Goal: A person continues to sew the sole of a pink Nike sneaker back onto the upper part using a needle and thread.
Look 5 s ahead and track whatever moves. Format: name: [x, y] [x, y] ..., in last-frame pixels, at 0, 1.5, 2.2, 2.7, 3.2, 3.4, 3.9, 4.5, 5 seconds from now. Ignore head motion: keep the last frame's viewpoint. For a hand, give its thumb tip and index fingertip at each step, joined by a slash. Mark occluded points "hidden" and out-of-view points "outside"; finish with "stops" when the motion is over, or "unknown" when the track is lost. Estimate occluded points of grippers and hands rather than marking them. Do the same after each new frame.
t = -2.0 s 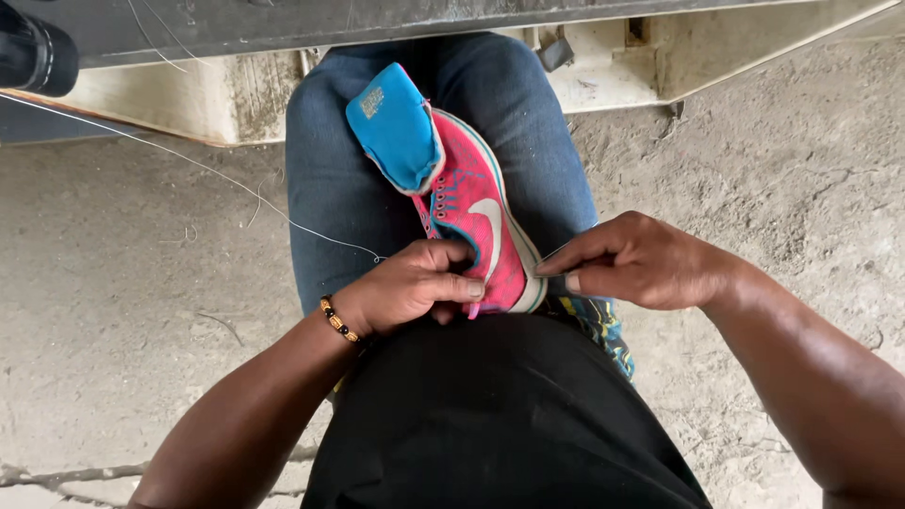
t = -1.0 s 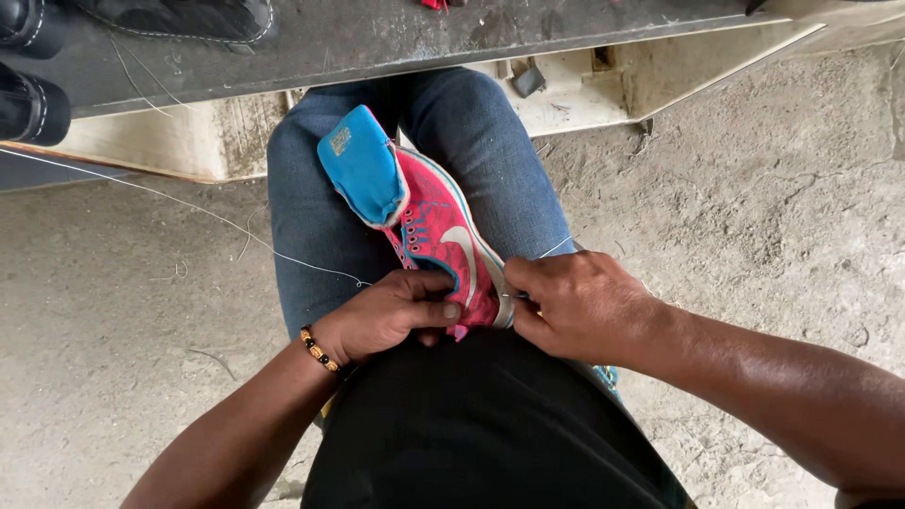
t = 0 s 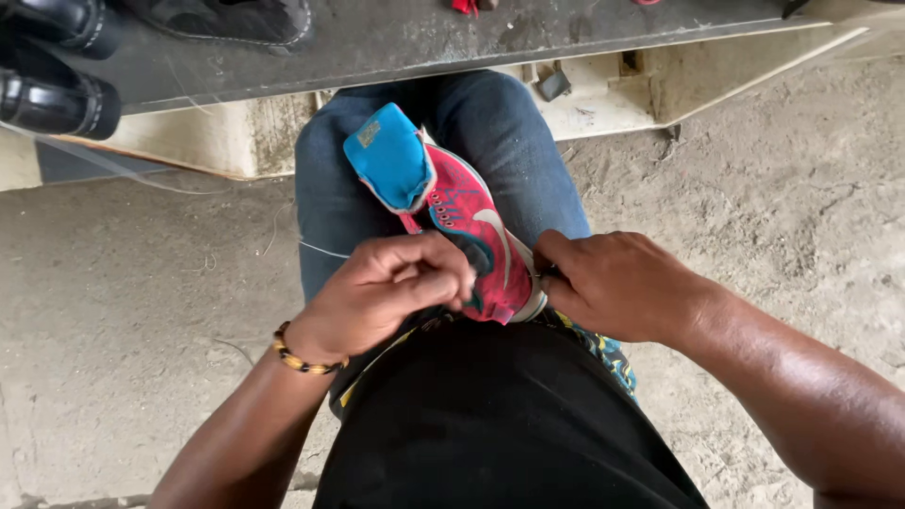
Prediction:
stitching awl: hidden [572, 275] [575, 274] [586, 279] [597, 285] [602, 287] [579, 280] [600, 284] [590, 298]
white sewing thread: [311, 247] [365, 220] [408, 246] [420, 268] [310, 234] [314, 236] [319, 237] [315, 247] [311, 241]
left hand: [451, 284]/[460, 282] [353, 225]/[344, 231] [402, 270]/[395, 238] [396, 275]/[384, 279] [452, 291]/[467, 273] [464, 287]/[475, 273] [440, 289]/[421, 285] [516, 300]/[505, 293] [512, 301]/[500, 297]
right hand: [547, 282]/[552, 266] [530, 304]/[562, 266] [572, 277]/[566, 263] outside/[893, 266] [604, 277]/[616, 323] [559, 305]/[565, 266] [545, 288]/[563, 260] [596, 294]/[585, 278] [583, 299]/[561, 274]

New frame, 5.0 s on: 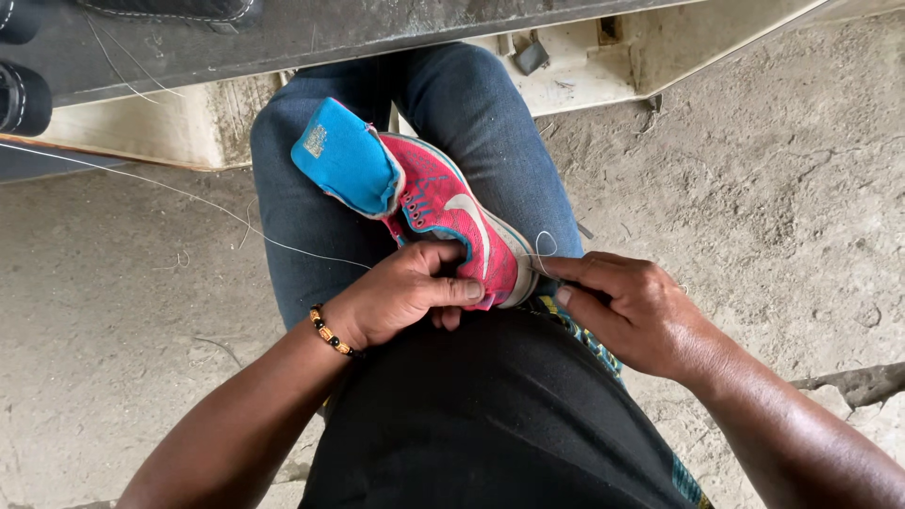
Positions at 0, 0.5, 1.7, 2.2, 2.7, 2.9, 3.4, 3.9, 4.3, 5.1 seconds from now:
pink Nike sneaker with blue tongue: [438, 212] [435, 212] [431, 213] [431, 206] [431, 203] [434, 200] [430, 187] [434, 196] stops
stitching awl: [568, 284] [537, 272] hidden [546, 223] [563, 235] [558, 235] [552, 226] [562, 228] [597, 230] [574, 218]
white sewing thread: [271, 240] [271, 240] [271, 240] [268, 246] [394, 260] [378, 262] [259, 222] [261, 221] [258, 220] [357, 212]
left hand: [489, 291]/[477, 288] [490, 296]/[476, 292] [476, 301]/[473, 294] [459, 271]/[441, 240] [362, 280]/[328, 261] [346, 275]/[336, 232] [453, 238]/[471, 233] [473, 251]/[494, 236] [462, 247]/[481, 227] [329, 216]/[315, 228]
right hand: [562, 285]/[539, 261] [551, 277]/[540, 274] [531, 283]/[534, 280] [539, 238]/[534, 207] [557, 246]/[562, 197] [551, 248]/[549, 226] [547, 238]/[563, 221] [538, 242]/[576, 225] [616, 221]/[594, 228] [561, 226]/[557, 208]

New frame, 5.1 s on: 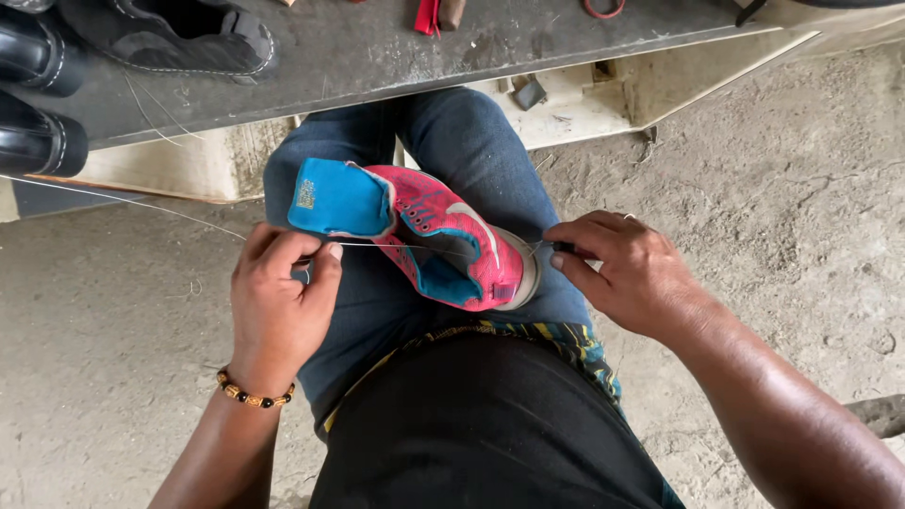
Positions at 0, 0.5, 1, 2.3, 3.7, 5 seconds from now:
pink Nike sneaker with blue tongue: [428, 230] [428, 230] [428, 230] [432, 234] [399, 235] [414, 240]
stitching awl: [564, 247] [577, 255] [585, 263] [565, 265] [555, 280] [536, 278]
white sewing thread: [361, 245] [366, 245] [290, 244] [289, 251] [250, 257] [250, 257]
left hand: [334, 248]/[322, 259] [346, 249]/[338, 260] [406, 284]/[403, 300] [437, 279]/[413, 262] [480, 278]/[464, 288] [487, 284]/[470, 295]
right hand: [552, 256]/[548, 239] [568, 259]/[562, 244] [588, 277]/[574, 267] [522, 274]/[561, 257] [516, 284]/[524, 249] [548, 283]/[528, 272]

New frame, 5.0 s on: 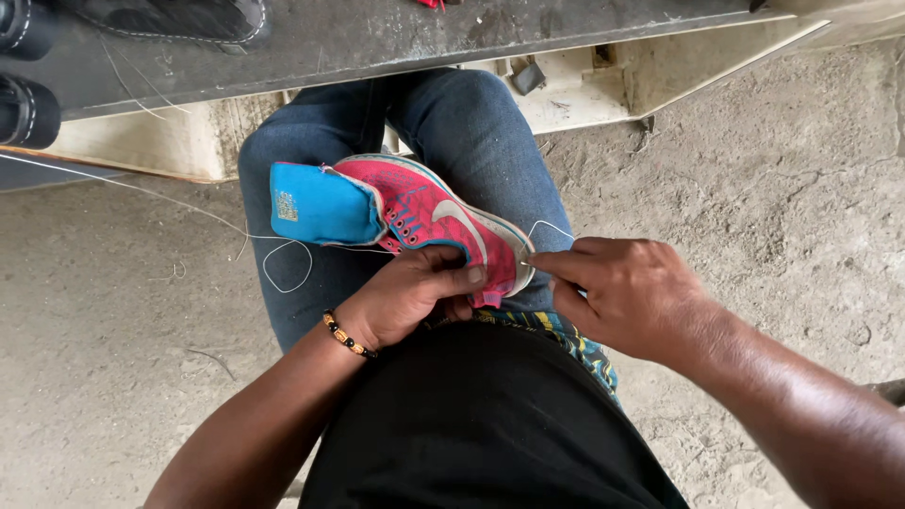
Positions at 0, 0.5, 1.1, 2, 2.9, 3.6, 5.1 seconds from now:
pink Nike sneaker with blue tongue: [420, 226] [415, 222] [416, 222] [413, 212] [397, 201] [406, 208] [405, 214]
stitching awl: [543, 269] [541, 265] [531, 271] [548, 219] [544, 209] [542, 221] [548, 211]
white sewing thread: [254, 236] [254, 236] [254, 236] [247, 236] [233, 237] [245, 240] [235, 240]
left hand: [493, 274]/[474, 284] [492, 281]/[480, 285] [490, 287]/[477, 288] [399, 281]/[373, 248] [508, 268]/[467, 255] [504, 249]/[488, 237] [376, 229]/[370, 211]
right hand: [556, 274]/[536, 262] [543, 271]/[537, 261] [529, 272]/[538, 272] [551, 227]/[547, 217] [537, 224]/[531, 207] [526, 232]/[527, 215] [534, 227]/[536, 207]

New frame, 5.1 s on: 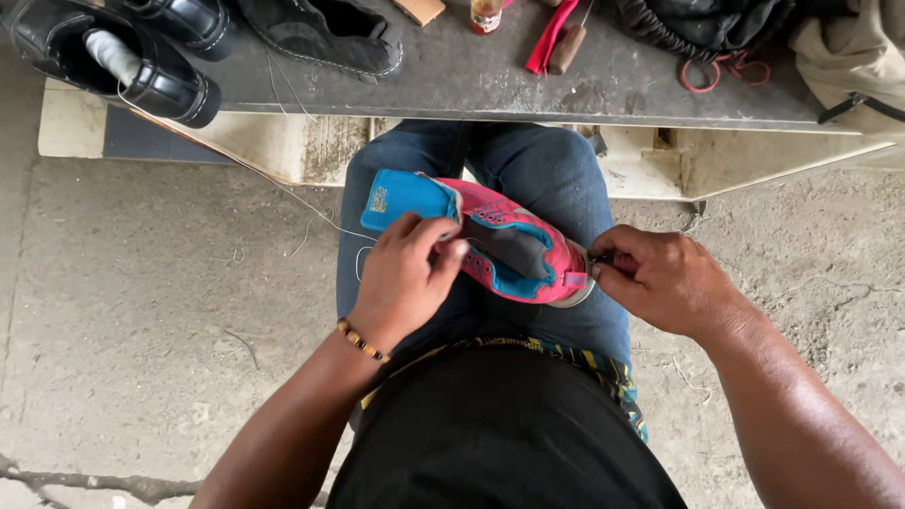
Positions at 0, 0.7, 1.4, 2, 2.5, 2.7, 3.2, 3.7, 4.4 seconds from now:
pink Nike sneaker with blue tongue: [484, 238] [481, 237] [482, 224] [476, 220] [477, 221] [481, 226] [493, 223] [502, 232] [502, 232]
stitching awl: [611, 260] [608, 259] [603, 260] [593, 260] [610, 261] [647, 263] [613, 273] [623, 261] [628, 273]
white sewing thread: [342, 230] [341, 231] [347, 230] [333, 230] [336, 229] [341, 232] [346, 232] [448, 248] [370, 232]
left hand: [457, 245]/[456, 229] [458, 245]/[458, 232] [482, 268]/[491, 273] [535, 265]/[549, 259] [532, 270]/[542, 265] [532, 266]/[540, 260] [519, 262]/[532, 254] [429, 243]/[429, 234] [511, 291]/[489, 302]
right hand: [595, 272]/[599, 254] [597, 274]/[598, 254] [593, 274]/[596, 254] [587, 274]/[604, 265] [591, 272]/[624, 264] [594, 276]/[646, 266] [577, 290]/[601, 267] [614, 271]/[616, 253] [623, 281]/[619, 268]

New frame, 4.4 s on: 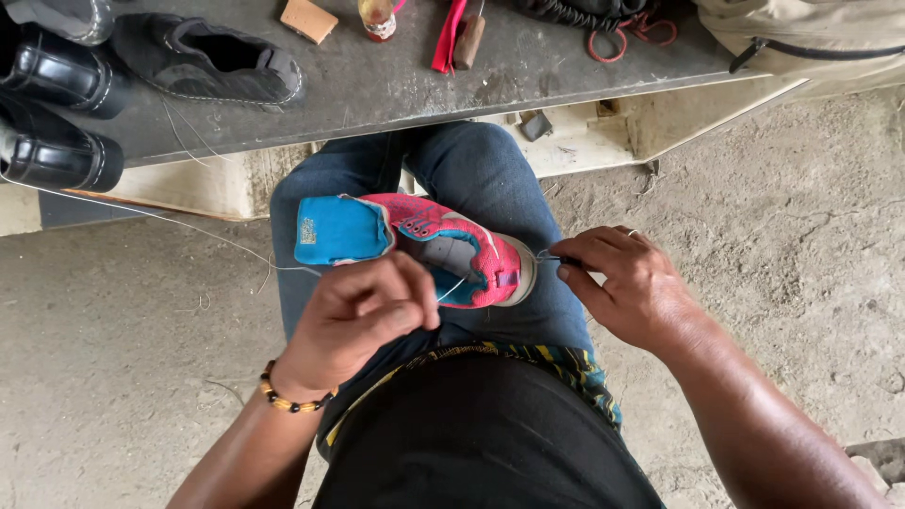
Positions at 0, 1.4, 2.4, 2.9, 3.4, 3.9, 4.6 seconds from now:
stitching awl: [564, 259] [570, 256] [574, 277] [583, 301] [582, 298] [554, 290] [534, 289]
left hand: [425, 311]/[409, 324] [471, 285]/[433, 291] [520, 281]/[480, 281] [513, 288]/[505, 288] [511, 298]/[499, 298] [514, 307]/[501, 305] [505, 309]/[489, 313]
right hand: [560, 268]/[555, 255] [529, 264]/[567, 260] [539, 276]/[550, 250] [566, 311]/[557, 284] [561, 300]/[543, 274] [559, 292]/[543, 286] [531, 295]/[535, 290]

